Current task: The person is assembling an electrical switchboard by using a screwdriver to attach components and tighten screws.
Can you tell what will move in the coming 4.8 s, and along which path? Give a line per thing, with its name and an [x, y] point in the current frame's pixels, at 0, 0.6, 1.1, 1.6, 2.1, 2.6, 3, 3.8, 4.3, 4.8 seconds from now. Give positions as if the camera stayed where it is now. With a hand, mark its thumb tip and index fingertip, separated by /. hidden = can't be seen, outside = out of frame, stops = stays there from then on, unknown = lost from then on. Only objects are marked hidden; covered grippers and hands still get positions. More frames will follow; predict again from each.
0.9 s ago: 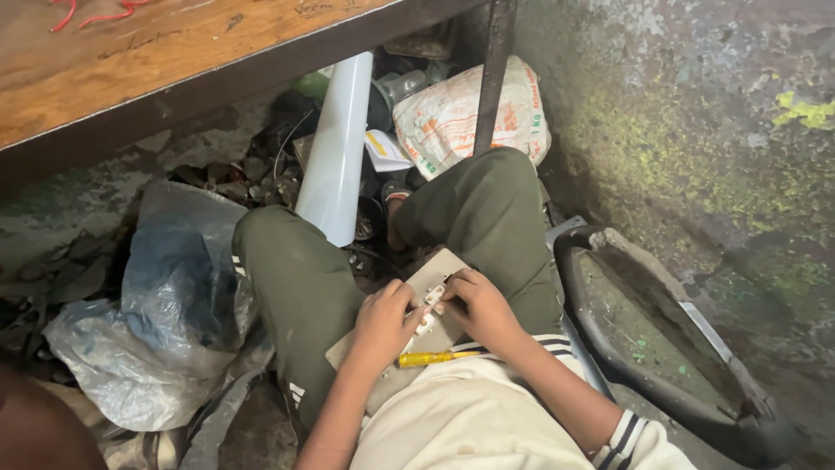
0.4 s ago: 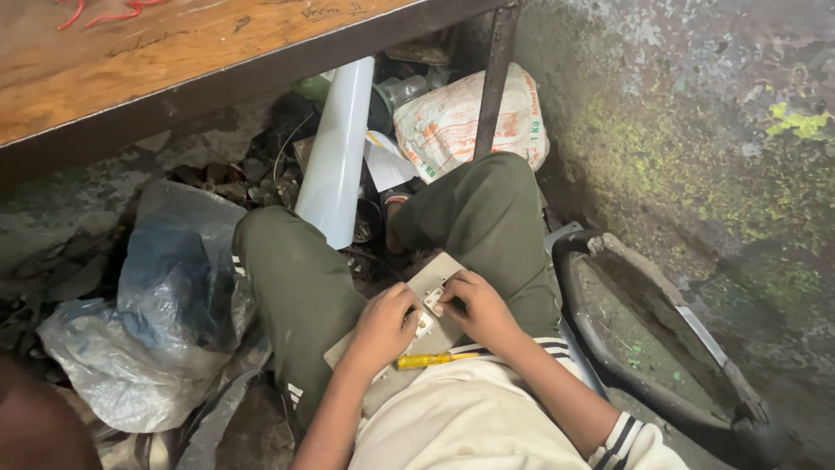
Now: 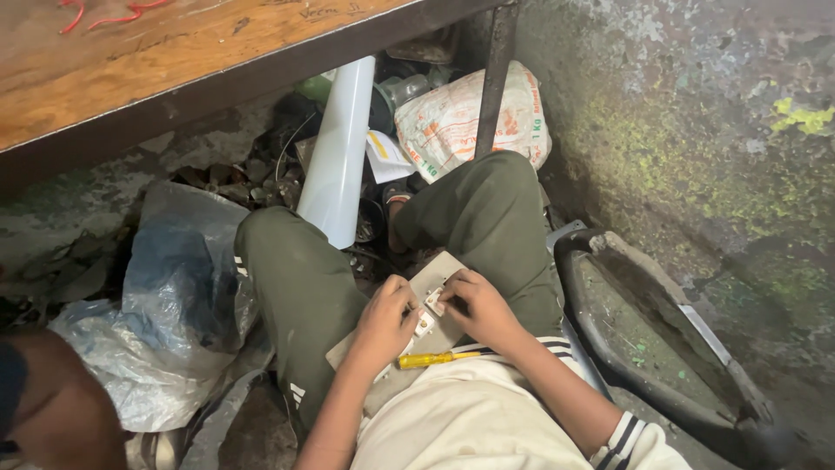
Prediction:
left hand: [421, 313]/[411, 307] [385, 339]/[373, 332] [372, 368]/[360, 356] [369, 371]/[363, 359] [368, 371]/[358, 361] [370, 370]/[362, 359] [369, 370]/[366, 357] [364, 364]/[360, 355] [384, 357]/[374, 346] [380, 355]/[371, 347]

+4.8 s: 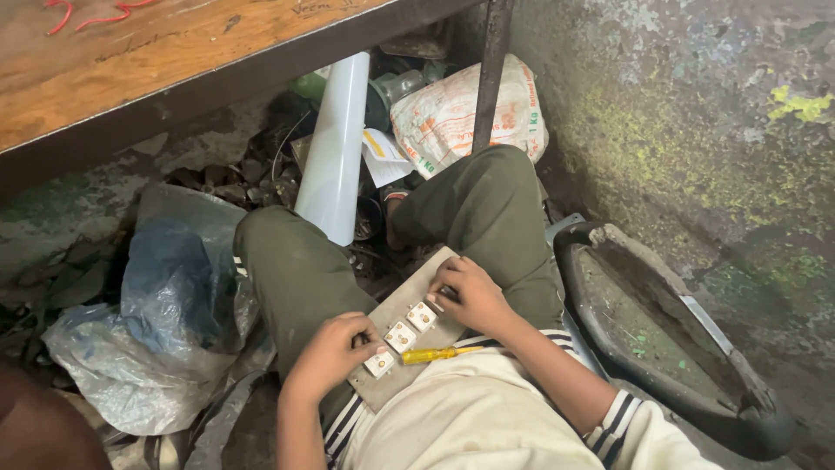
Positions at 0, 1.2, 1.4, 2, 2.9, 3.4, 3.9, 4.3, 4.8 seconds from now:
left hand: [381, 351]/[372, 344] [380, 351]/[377, 340] [379, 349]/[363, 339] [378, 349]/[364, 343] [385, 369]/[378, 357] [383, 364]/[377, 355] [382, 366]/[384, 354] [380, 366]/[379, 358] [380, 365]/[387, 357]
right hand: [431, 299]/[434, 294] [423, 295]/[435, 289] [422, 296]/[433, 289] [420, 299]/[431, 289] [446, 300]/[445, 296] stops

